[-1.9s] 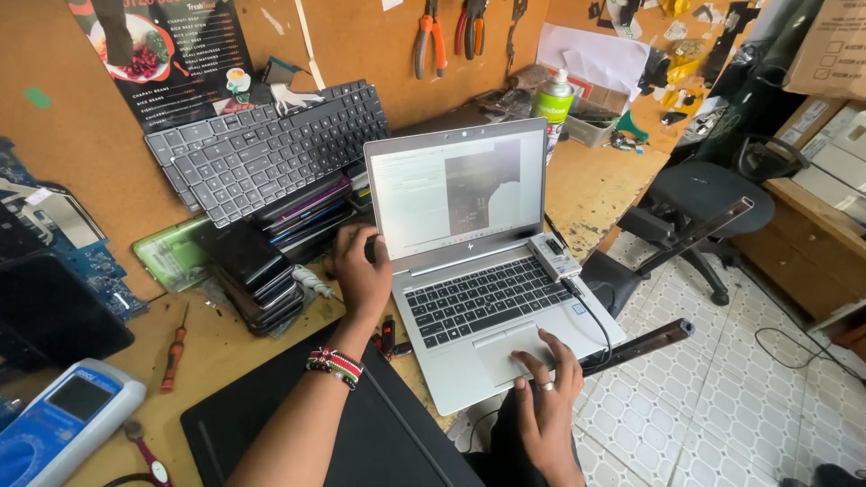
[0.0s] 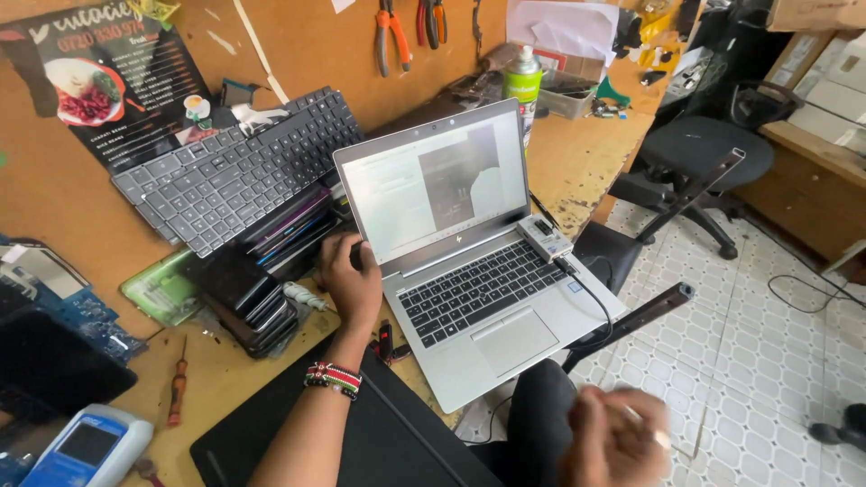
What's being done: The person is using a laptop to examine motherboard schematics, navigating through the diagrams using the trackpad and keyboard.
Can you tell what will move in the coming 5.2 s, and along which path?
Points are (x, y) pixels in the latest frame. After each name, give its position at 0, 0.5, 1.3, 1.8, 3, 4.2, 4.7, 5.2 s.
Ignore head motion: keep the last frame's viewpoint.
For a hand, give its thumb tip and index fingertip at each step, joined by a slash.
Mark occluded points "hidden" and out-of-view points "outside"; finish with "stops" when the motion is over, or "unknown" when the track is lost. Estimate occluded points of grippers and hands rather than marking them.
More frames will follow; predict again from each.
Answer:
right hand: (562, 375)/(570, 383) (520, 350)/(515, 345) (522, 347)/(515, 346) (520, 347)/(518, 345) (494, 358)/(488, 356) (503, 355)/(503, 342) stops

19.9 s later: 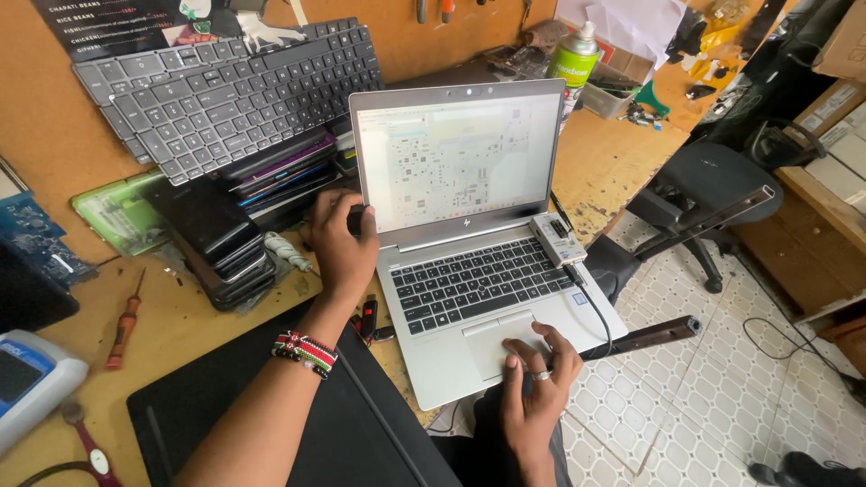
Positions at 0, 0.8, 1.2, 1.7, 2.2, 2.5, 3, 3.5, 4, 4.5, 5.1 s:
right hand: (516, 357)/(505, 343) (514, 358)/(499, 348) (513, 358)/(497, 348) (514, 358)/(497, 346) (515, 358)/(497, 344) (515, 359)/(496, 344) (515, 359)/(501, 345) (514, 360)/(497, 348) (515, 359)/(515, 360) (518, 360)/(510, 342) (492, 377)/(498, 369)

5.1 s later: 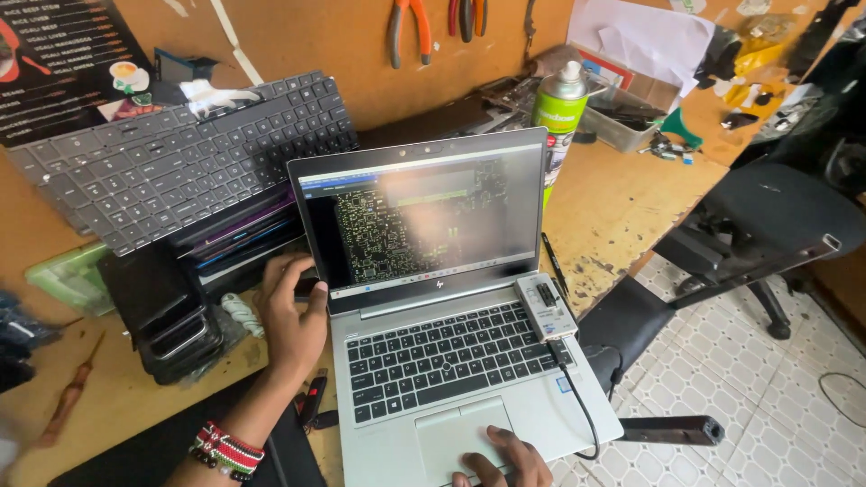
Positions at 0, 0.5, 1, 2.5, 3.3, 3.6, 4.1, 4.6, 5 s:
right hand: (452, 470)/(465, 456) (462, 483)/(469, 461) (459, 472)/(468, 446) outside/(437, 471) outside/(425, 455) outside/(422, 455) outside/(434, 455) outside/(436, 454) outside/(443, 445)

